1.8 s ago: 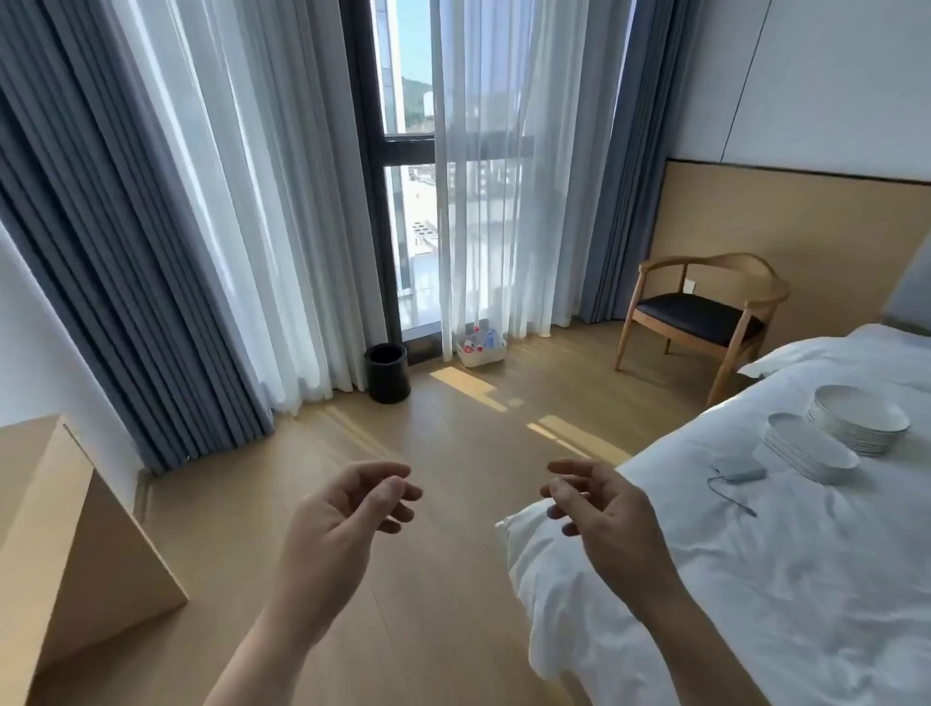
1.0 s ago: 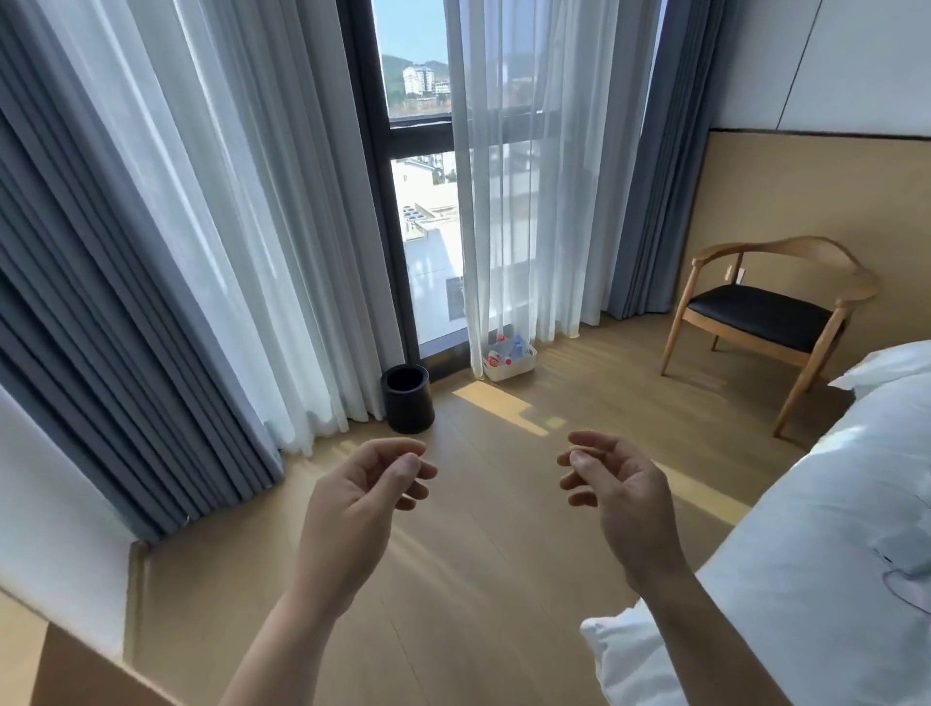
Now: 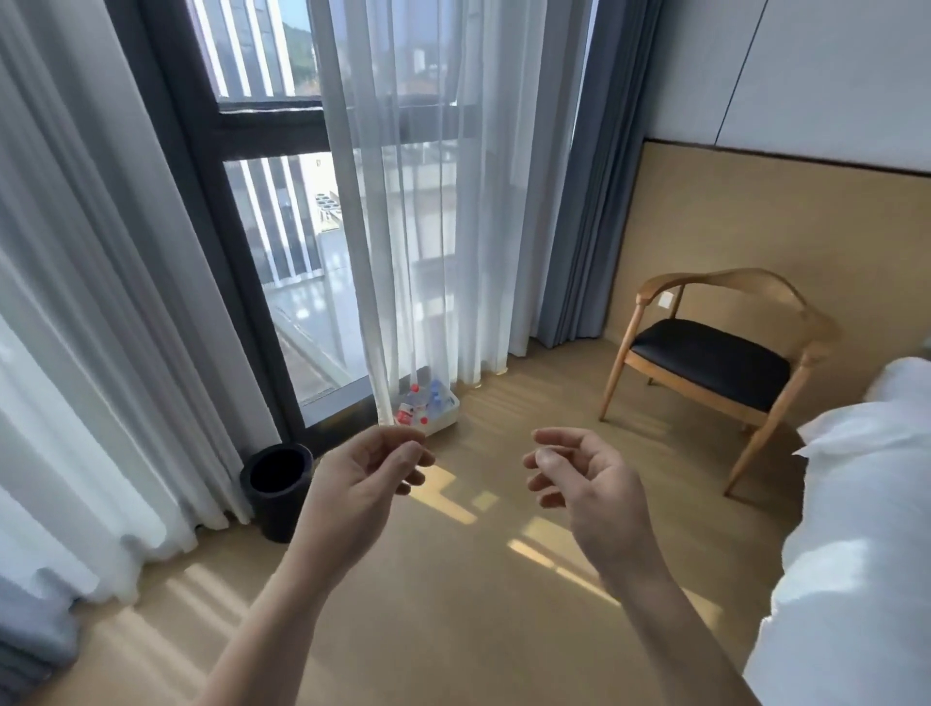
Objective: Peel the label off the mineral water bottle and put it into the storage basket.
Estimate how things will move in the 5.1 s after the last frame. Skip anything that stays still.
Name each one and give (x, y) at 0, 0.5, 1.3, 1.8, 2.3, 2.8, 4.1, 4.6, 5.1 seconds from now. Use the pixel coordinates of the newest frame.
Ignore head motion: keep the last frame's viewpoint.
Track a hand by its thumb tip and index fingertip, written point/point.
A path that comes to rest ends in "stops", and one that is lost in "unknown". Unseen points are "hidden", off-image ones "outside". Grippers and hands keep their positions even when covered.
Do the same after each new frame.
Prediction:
left hand: (414, 448)/(430, 443) (415, 288)/(426, 285) (408, 224)/(414, 222) (409, 226)/(414, 223) (392, 225)/(398, 221) (411, 271)/(413, 272) (409, 373)/(405, 373) (418, 378)/(413, 378) (429, 410)/(425, 413)
right hand: (541, 450)/(532, 439) (501, 309)/(497, 299) (468, 233)/(467, 226) (454, 232)/(452, 227) (429, 231)/(426, 227) (433, 286)/(430, 282) (430, 356)/(426, 356) (434, 361)/(428, 363) (434, 366)/(422, 368)

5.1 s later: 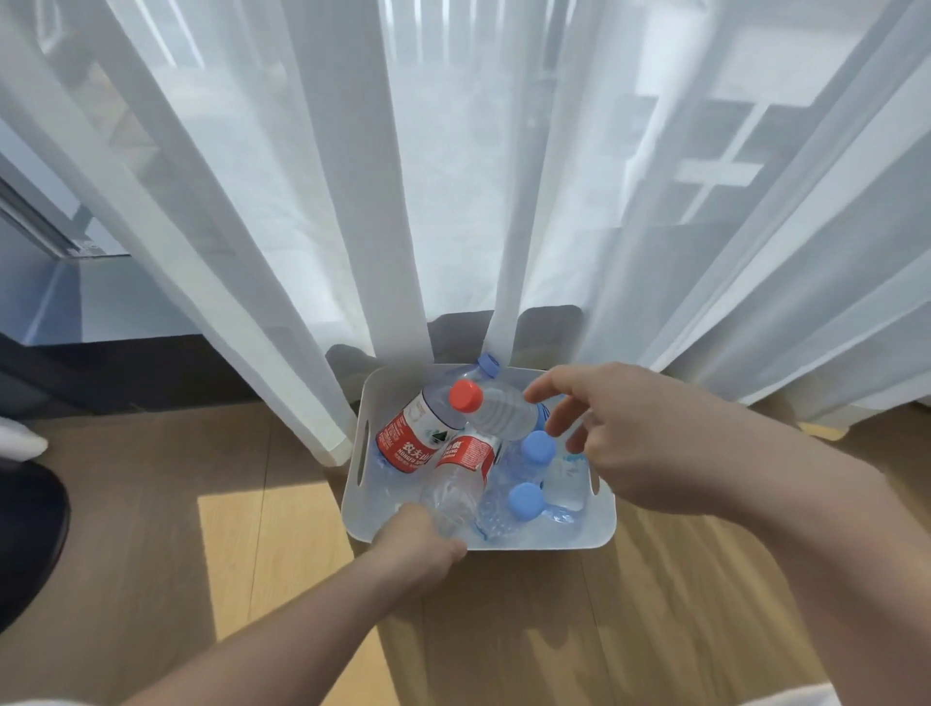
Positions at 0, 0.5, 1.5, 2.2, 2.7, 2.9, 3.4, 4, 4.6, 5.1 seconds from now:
clear ribbed bottle with red cap: (500, 410) (500, 410) (538, 298) (640, 248) (590, 273) (586, 274) (611, 264) (560, 286) (422, 185) (325, 117)
colorful blue bottle label: (540, 418) (540, 418) hidden (612, 319) (554, 329) (545, 334) (508, 311) (540, 361) (479, 319) (416, 475)
left hand: (463, 538)/(445, 529) (449, 532)/(434, 546) (547, 202)/(533, 213) (591, 280)/(593, 254) (617, 391)/(568, 269) (569, 367)/(540, 294) (414, 261)/(415, 267) (566, 291)/(541, 274) (449, 258)/(410, 179) (390, 192)/(320, 96)
right hand: (577, 420)/(506, 381) (599, 397)/(541, 363) (510, 352)/(536, 249) (722, 154)/(639, 168) (595, 172)/(570, 233) (596, 177)/(566, 228) (632, 162)/(600, 202) (557, 184)/(524, 242) (481, 327)/(482, 310) (426, 433)/(429, 431)

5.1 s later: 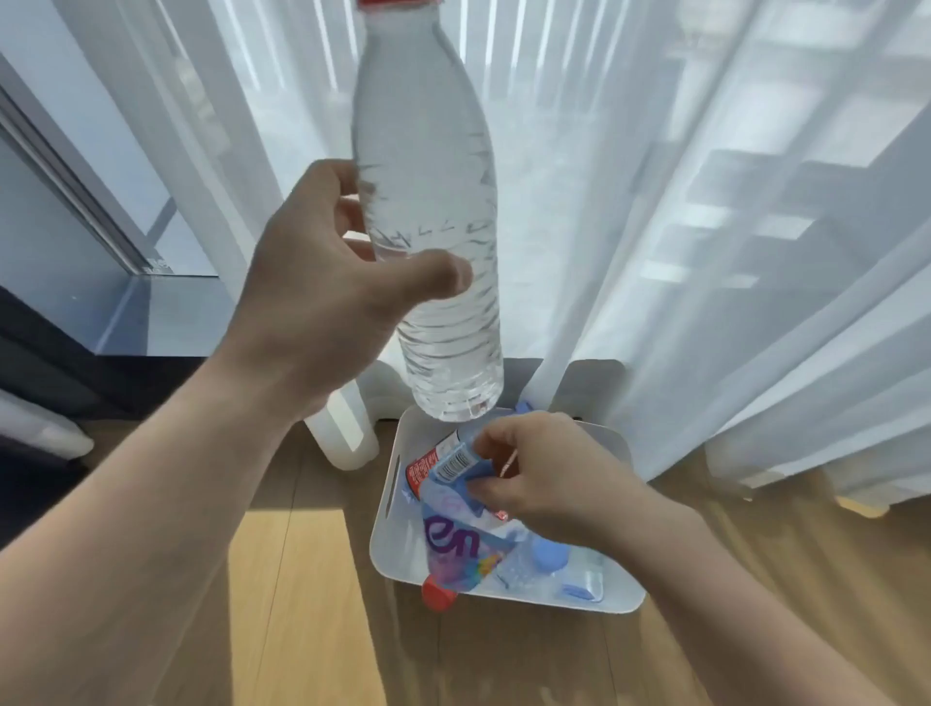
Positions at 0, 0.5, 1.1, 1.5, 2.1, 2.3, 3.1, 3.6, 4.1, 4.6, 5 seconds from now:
clear ribbed bottle with red cap: (433, 218) (429, 235) (567, 395) (565, 430) (542, 442) (549, 456) stops
colorful blue bottle label: (458, 521) (418, 537) (418, 537) (418, 537) (418, 537) (418, 537) (418, 537) hidden hidden hidden hidden
small clear bottle with blue cap: (582, 575) (582, 575) (582, 575) (582, 575) (582, 575) (582, 575) (618, 511) (758, 301) (745, 361) (684, 389) (719, 388)
translucent label with blue lettering: (586, 537) (586, 537) (586, 537) (586, 537) (586, 537) (586, 537) (611, 518) (650, 336) (632, 396) (611, 416) (593, 406)
left hand: (476, 277)/(419, 187) (462, 315)/(415, 217) (508, 378)/(488, 308) (491, 360)/(485, 320) (495, 358)/(490, 324) (494, 370)/(487, 332) (479, 384)/(480, 341) (593, 333)/(644, 352) (581, 361)/(600, 350) (547, 382)/(549, 399) (520, 397)/(515, 384)
right hand: (468, 480)/(471, 479) (494, 372)/(511, 329) (567, 345)/(594, 324) (570, 382)/(589, 367) (547, 440)/(550, 406) (611, 456)/(597, 439) (595, 540)/(618, 525) (670, 353)/(558, 317) (673, 291)/(596, 301) (634, 284)/(564, 311) (645, 305)/(625, 302)

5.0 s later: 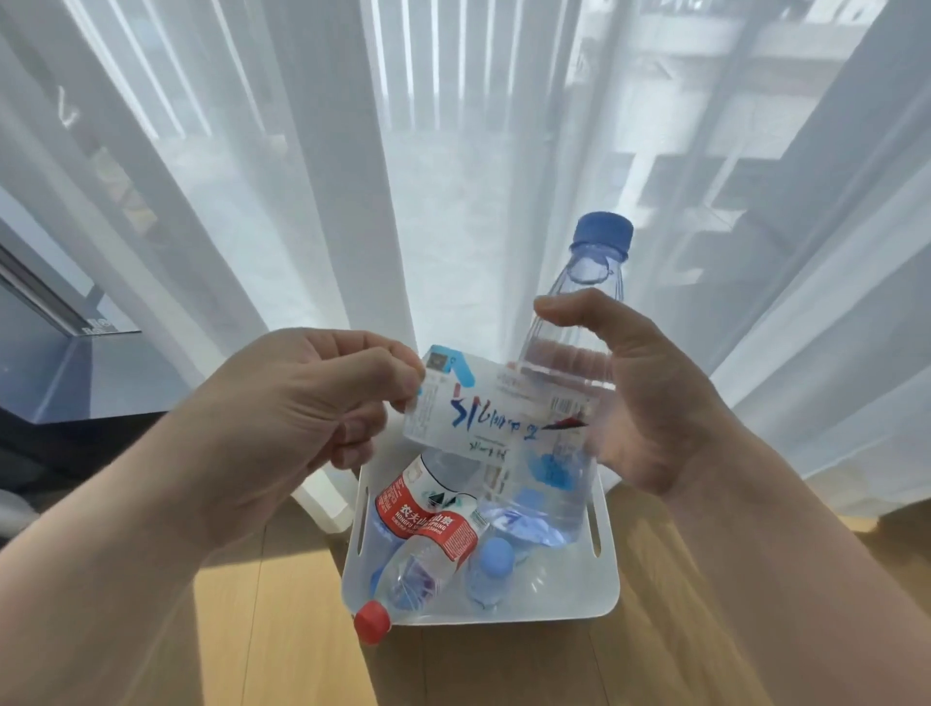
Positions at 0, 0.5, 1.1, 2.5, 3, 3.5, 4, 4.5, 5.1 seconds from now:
small clear bottle with blue cap: (563, 393) (544, 387) (540, 392) (568, 481) (552, 506) stops
translucent label with blue lettering: (495, 419) (428, 395) (399, 489) (401, 509) (401, 509) (401, 509) (401, 509) hidden hidden
small clear bottle with blue cap: (490, 572) (490, 572) (490, 572) (490, 572) (490, 572) (478, 579) (474, 490) (540, 435) (585, 424)
translucent label with blue lettering: hidden hidden hidden hidden hidden hidden (465, 537) (537, 477) (578, 477)
left hand: (435, 418)/(425, 406) (361, 392)/(364, 393) (370, 472)/(366, 484) (409, 369)/(406, 376) (386, 380)/(386, 384) (402, 383)/(400, 389) (412, 386)/(412, 401) (492, 435)/(524, 436) (535, 484)/(526, 470)
right hand: (541, 320)/(535, 318) (528, 296)/(517, 319) (510, 349)/(523, 330) (590, 486)/(583, 450) (579, 515)/(589, 483) (488, 604)/(476, 546) (497, 458)/(493, 435) (609, 232)/(519, 247) (640, 200)/(563, 229)

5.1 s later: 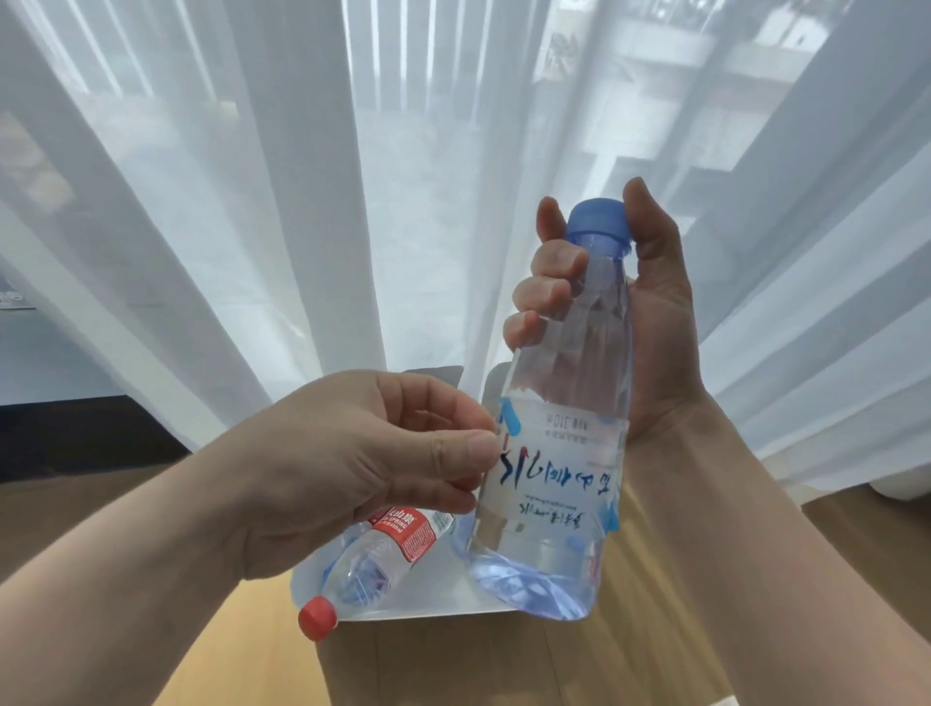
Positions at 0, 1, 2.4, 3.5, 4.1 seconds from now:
small clear bottle with blue cap: (564, 415) (541, 396) (536, 423) (519, 555) (528, 559)
translucent label with blue lettering: (556, 469) (514, 445) (361, 495) hidden hidden
left hand: (513, 476)/(504, 462) (461, 429)/(464, 453) (318, 482)/(317, 489) (374, 456)/(359, 425) (372, 467)/(358, 430)
right hand: (623, 192)/(547, 216) (579, 179)/(531, 231) (491, 298)/(517, 316) (537, 569)/(528, 524) (526, 485)/(540, 468)

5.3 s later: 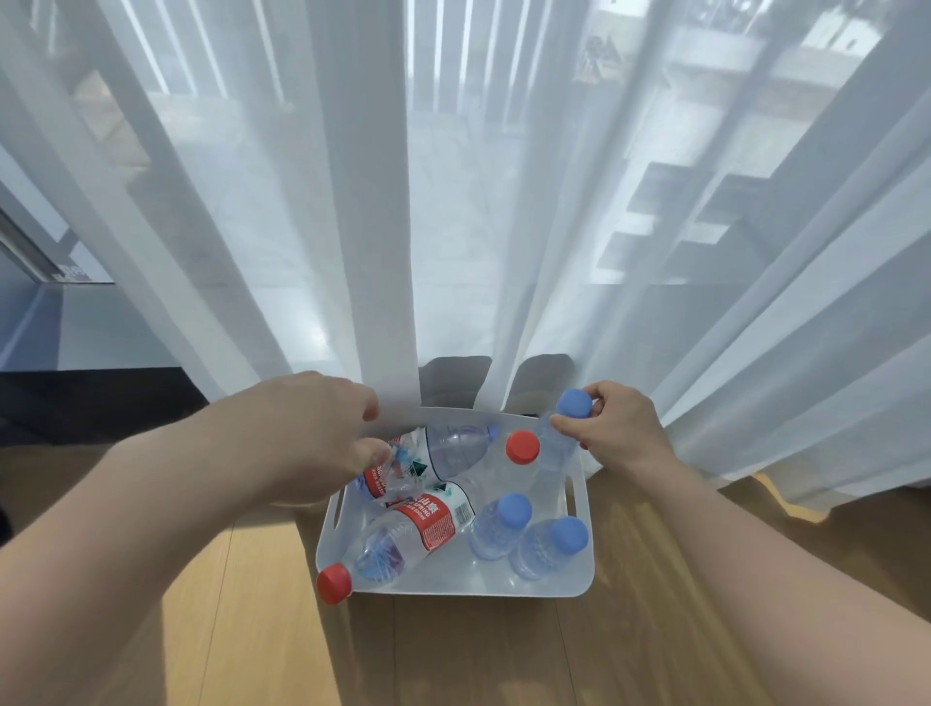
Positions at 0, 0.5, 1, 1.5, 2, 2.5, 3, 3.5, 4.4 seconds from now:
small clear bottle with blue cap: (499, 527) (499, 527) (482, 544) (593, 339) (582, 380) (595, 401) (582, 364) (599, 345) (577, 452)
translucent label with blue lettering: hidden hidden hidden (558, 377) (561, 421) (592, 438) (519, 389) (377, 418) hidden
left hand: (402, 432)/(391, 395) (395, 433)/(385, 396) (400, 427)/(388, 397) (453, 341)/(486, 364) (518, 385)/(535, 391) (548, 426)/(552, 427) (487, 347)/(471, 374) (378, 391)/(373, 407) (382, 418)/(372, 426)
right hand: (550, 414)/(571, 406) (585, 468)/(579, 464) (492, 523)/(511, 513) (769, 183)/(659, 222) (648, 219)/(564, 263) (615, 216)/(556, 257) (641, 195)/(565, 243) (621, 209)/(567, 252) (551, 431)/(572, 420)

